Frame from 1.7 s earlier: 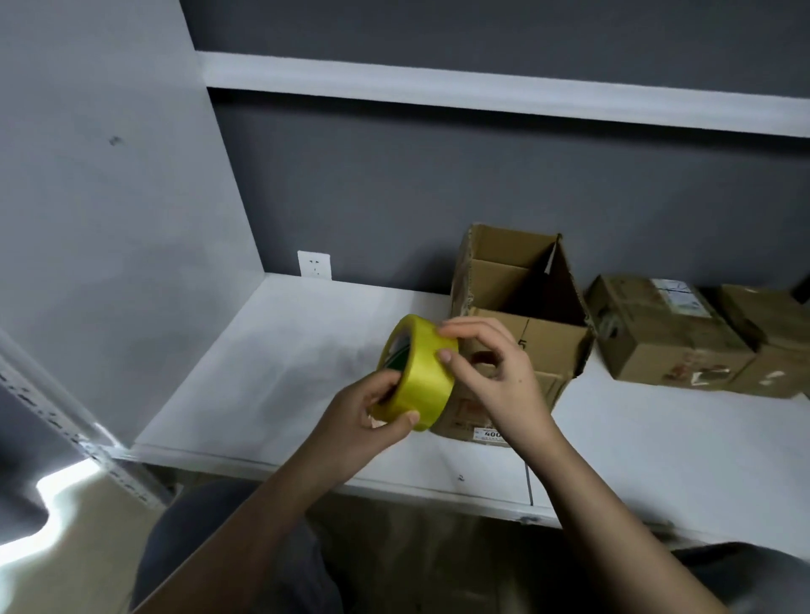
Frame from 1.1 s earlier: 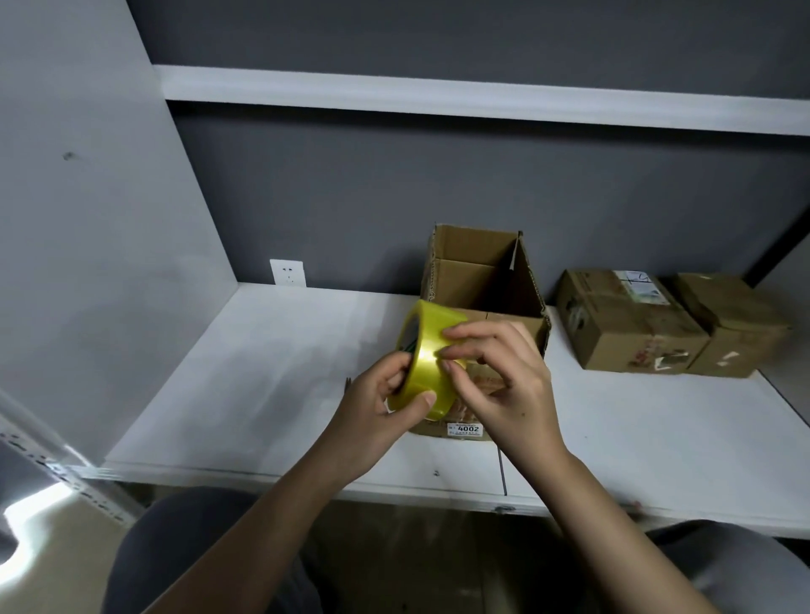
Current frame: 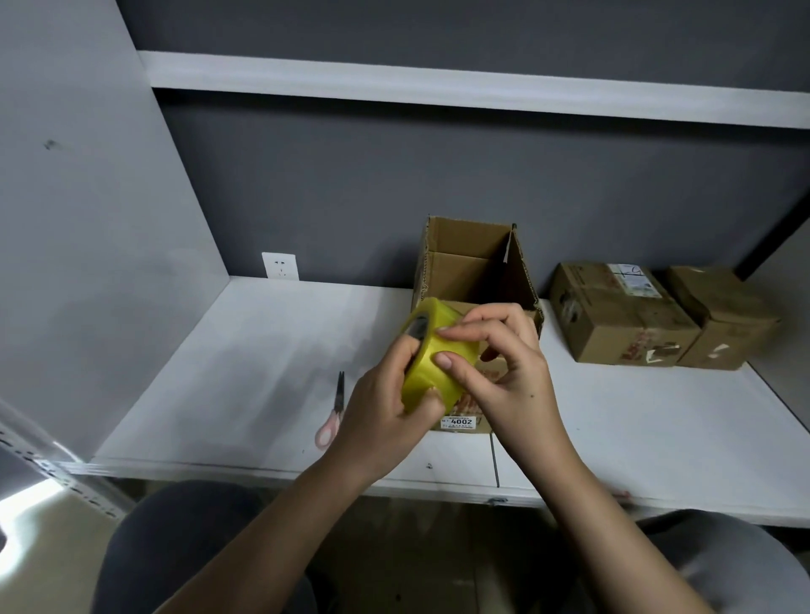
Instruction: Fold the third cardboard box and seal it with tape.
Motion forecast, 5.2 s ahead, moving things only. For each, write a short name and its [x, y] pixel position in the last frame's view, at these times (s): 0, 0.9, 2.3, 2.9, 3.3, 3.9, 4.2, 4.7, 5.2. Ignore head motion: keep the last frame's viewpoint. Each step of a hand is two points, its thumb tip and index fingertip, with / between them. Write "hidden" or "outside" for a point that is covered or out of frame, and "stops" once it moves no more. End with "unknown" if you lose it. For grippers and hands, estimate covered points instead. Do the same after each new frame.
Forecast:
yellow tape roll: [437, 354] [447, 347] [441, 356] [443, 391] [451, 385] [467, 355] [461, 342] [458, 337] [459, 331]
left hand: [442, 387]/[440, 366] [467, 388]/[452, 354] [457, 351]/[436, 342] [460, 361]/[453, 363] [467, 355]/[460, 358] [474, 367]/[464, 345] [473, 369]/[456, 345] [476, 366]/[455, 341] [483, 370]/[459, 344]
right hand: [441, 352]/[439, 332] [464, 333]/[463, 330] [480, 341]/[495, 341] [502, 326]/[474, 312] [480, 352]/[482, 308] [487, 355]/[497, 321] [479, 362]/[492, 331] [476, 358]/[495, 309] [477, 365]/[492, 366]

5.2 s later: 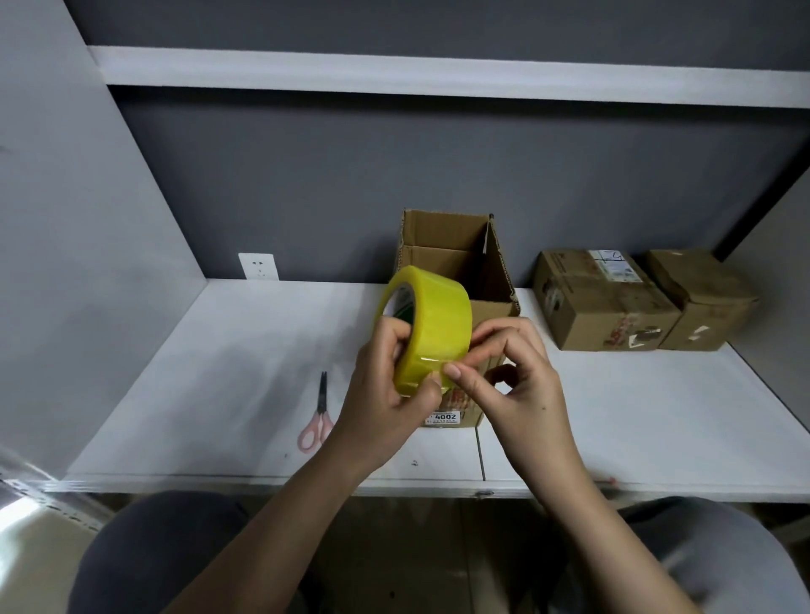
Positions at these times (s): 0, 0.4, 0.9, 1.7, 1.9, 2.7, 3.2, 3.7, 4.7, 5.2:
yellow tape roll: [427, 329] [428, 341] [425, 333] [422, 345] [425, 345] [412, 362] [411, 364] [409, 372] [516, 433] [544, 427]
left hand: [450, 369]/[427, 342] [433, 364]/[426, 343] [443, 368]/[422, 341] [431, 356]/[422, 331] [434, 353]/[425, 330] [404, 343]/[418, 331] [411, 344]/[418, 336] [409, 352]/[417, 346] [519, 415]/[520, 411] [550, 413]/[547, 408]
right hand: [446, 363]/[461, 364] [444, 357]/[454, 313] [455, 327]/[461, 321] [455, 335]/[459, 295] [460, 324]/[460, 326] [488, 317]/[499, 344] [484, 318]/[472, 294] [491, 326]/[479, 348] [548, 414]/[559, 431] [589, 419]/[584, 429]

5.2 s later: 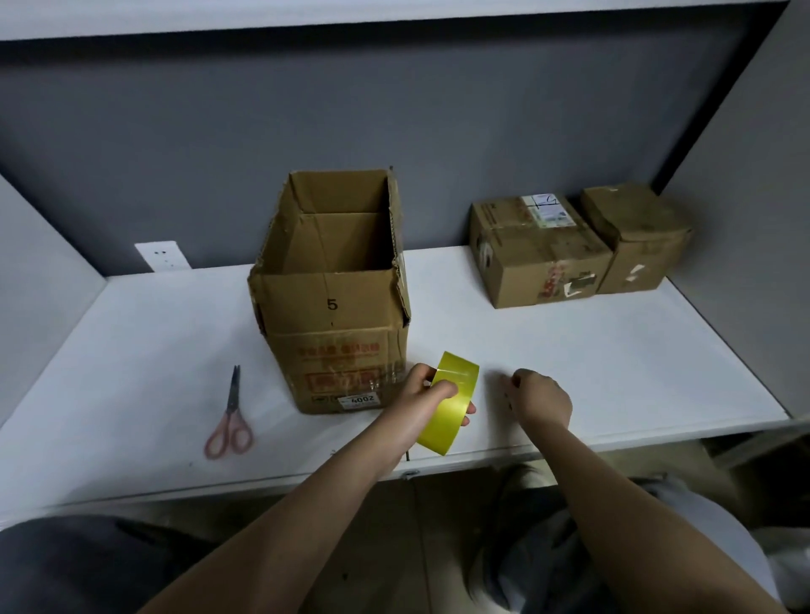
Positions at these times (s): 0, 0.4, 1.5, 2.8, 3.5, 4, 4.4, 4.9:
yellow tape roll: [448, 403] [435, 412] [365, 409] [324, 395] [305, 382] [318, 395] [302, 412] [300, 436]
left hand: [453, 386]/[451, 381] [440, 393]/[441, 388] [372, 360]/[376, 377] [344, 348]/[337, 349] [319, 335]/[323, 341] [330, 373]/[330, 352] [313, 378]/[317, 371] [303, 378]/[328, 399]
right hand: [517, 380]/[513, 391] [517, 384]/[510, 396] [365, 382]/[371, 360] [353, 338]/[354, 319] [353, 275]/[342, 279] [354, 305]/[362, 277] [335, 332]/[337, 314] [324, 278]/[334, 253]

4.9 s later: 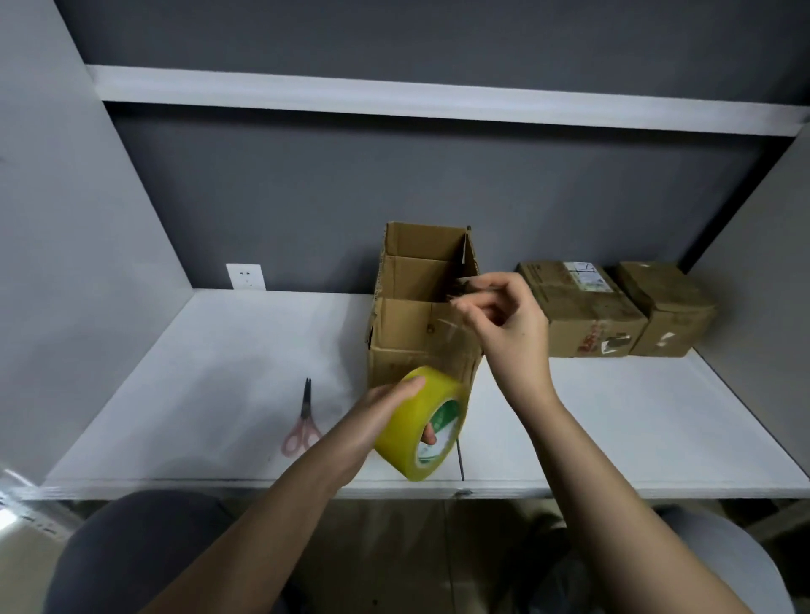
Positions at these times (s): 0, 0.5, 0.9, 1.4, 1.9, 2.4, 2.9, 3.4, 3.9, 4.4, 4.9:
left hand: [431, 377]/[441, 397] [425, 376]/[428, 398] [435, 368]/[450, 398] [433, 368]/[443, 394] [431, 370]/[440, 396] [429, 371]/[443, 399] [431, 354]/[447, 395] [431, 350]/[447, 387] [436, 340]/[432, 379] [432, 352]/[447, 388] [433, 350]/[450, 387]
right hand: [458, 303]/[472, 285] [459, 281]/[472, 265] [441, 278]/[447, 258] [434, 289]/[441, 261] [436, 294]/[436, 269] [433, 292]/[435, 265] [434, 290]/[432, 271] [426, 298]/[426, 289] [421, 300]/[431, 290] [432, 296]/[433, 279] [441, 302]/[428, 286]

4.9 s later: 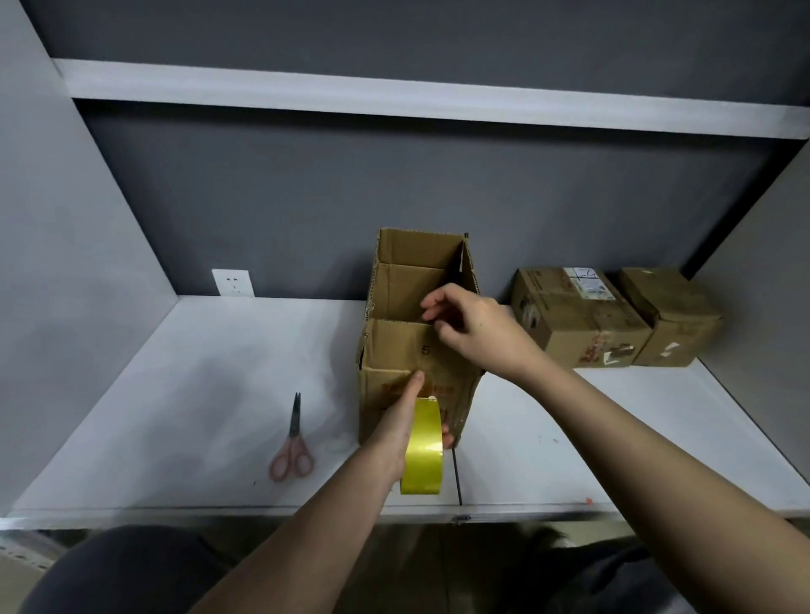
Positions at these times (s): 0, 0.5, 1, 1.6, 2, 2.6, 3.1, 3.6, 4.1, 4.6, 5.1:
yellow tape roll: [423, 446] [421, 446] [420, 446] [417, 444] [418, 445] [412, 442] [413, 443] [412, 433] [407, 430] [405, 437] [397, 429]
left hand: [429, 372]/[447, 411] [429, 371]/[446, 412] [429, 370]/[447, 413] [426, 369]/[444, 409] [428, 370]/[445, 411] [424, 368]/[441, 405] [424, 367]/[442, 405] [430, 394]/[440, 404] [426, 390]/[436, 402] [404, 385]/[412, 404] [351, 392]/[357, 403]
right hand: [437, 322]/[423, 304] [433, 331]/[429, 314] [430, 328]/[425, 319] [422, 345]/[424, 329] [414, 330]/[423, 338] [406, 342]/[408, 331] [412, 358]/[412, 336] [411, 349]/[414, 294] [410, 346]/[417, 305] [417, 340]/[401, 300] [410, 318]/[408, 299]

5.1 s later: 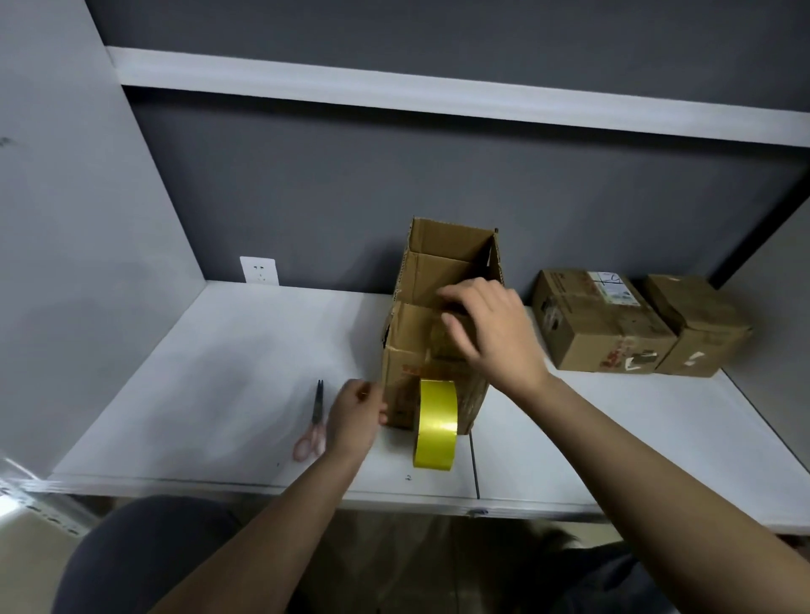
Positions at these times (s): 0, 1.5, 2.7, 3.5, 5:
pink-handled scissors: [315, 424] [321, 386] [513, 379] [488, 376] [486, 376]
left hand: [378, 381]/[383, 392] [321, 368]/[324, 370] [434, 394]/[445, 403] [431, 391]/[445, 402] [423, 392]/[433, 403]
right hand: [444, 310]/[442, 292] [335, 407]/[328, 402] [532, 397]/[509, 385] [500, 394]/[493, 387] [500, 392]/[496, 388]

